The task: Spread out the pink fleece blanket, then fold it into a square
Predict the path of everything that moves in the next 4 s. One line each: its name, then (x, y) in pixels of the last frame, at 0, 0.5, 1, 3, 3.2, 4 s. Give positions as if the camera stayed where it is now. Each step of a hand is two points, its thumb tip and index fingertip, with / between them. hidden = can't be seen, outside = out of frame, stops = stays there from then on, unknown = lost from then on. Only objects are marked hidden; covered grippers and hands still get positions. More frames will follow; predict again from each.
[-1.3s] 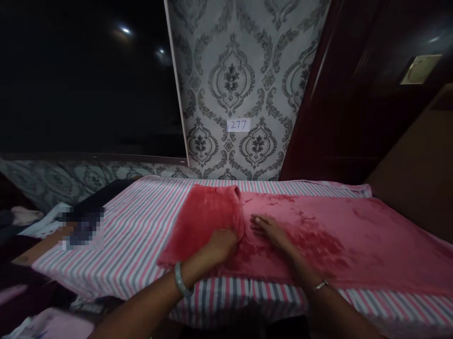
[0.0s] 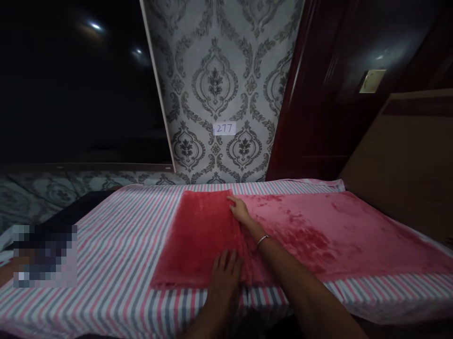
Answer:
pink fleece blanket: (280, 237) (283, 238) (283, 238) (243, 238) (241, 238) (227, 227)
left hand: (232, 279)/(241, 259) (195, 256)/(197, 240) (174, 247)/(164, 237) (203, 215)/(202, 212) (205, 215)/(203, 212) (215, 211)/(212, 202)
right hand: (232, 207)/(228, 197) (225, 216)/(226, 202) (216, 233)/(218, 217) (227, 240)/(220, 230) (229, 242)/(222, 235) (285, 219)/(286, 207)

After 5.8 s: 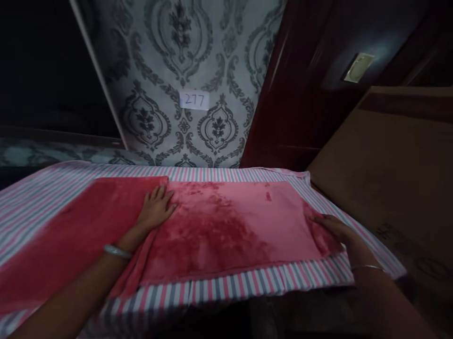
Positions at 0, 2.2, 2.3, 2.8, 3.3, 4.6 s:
pink fleece blanket: hidden (159, 237) (162, 236) (155, 235) (148, 236) (148, 236)

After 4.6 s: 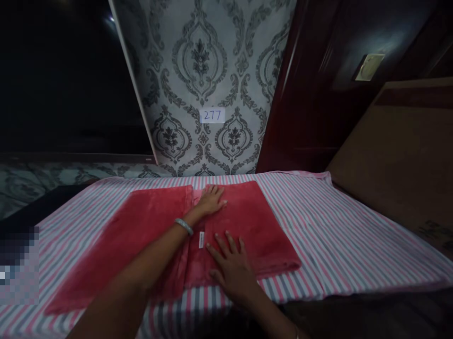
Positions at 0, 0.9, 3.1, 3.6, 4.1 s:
pink fleece blanket: (193, 237) (193, 237) (147, 248) (147, 244) (152, 229)
left hand: (224, 202)/(223, 190) (229, 213)/(225, 197) (80, 238)/(89, 230) unknown
right hand: (209, 271)/(205, 245) (264, 243)/(257, 229) (190, 217)/(195, 212) (180, 230)/(182, 227) (191, 208)/(190, 197)

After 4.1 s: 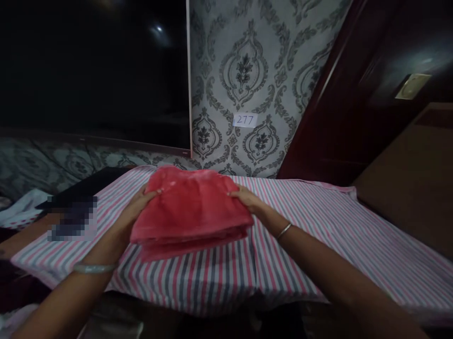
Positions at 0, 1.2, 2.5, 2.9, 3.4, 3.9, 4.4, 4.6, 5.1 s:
pink fleece blanket: (193, 209) (241, 222) (211, 220) (211, 221) (208, 222) (217, 213) stops
left hand: (167, 190)/(164, 183) (202, 203)/(199, 198) unknown
right hand: (227, 196)/(224, 187) (277, 216)/(278, 205) (262, 234)/(262, 218) (263, 235)/(263, 236) (267, 227)/(265, 220) (230, 197)/(235, 189) (233, 199)/(236, 192) (232, 199)/(236, 191) (232, 195)/(237, 188)

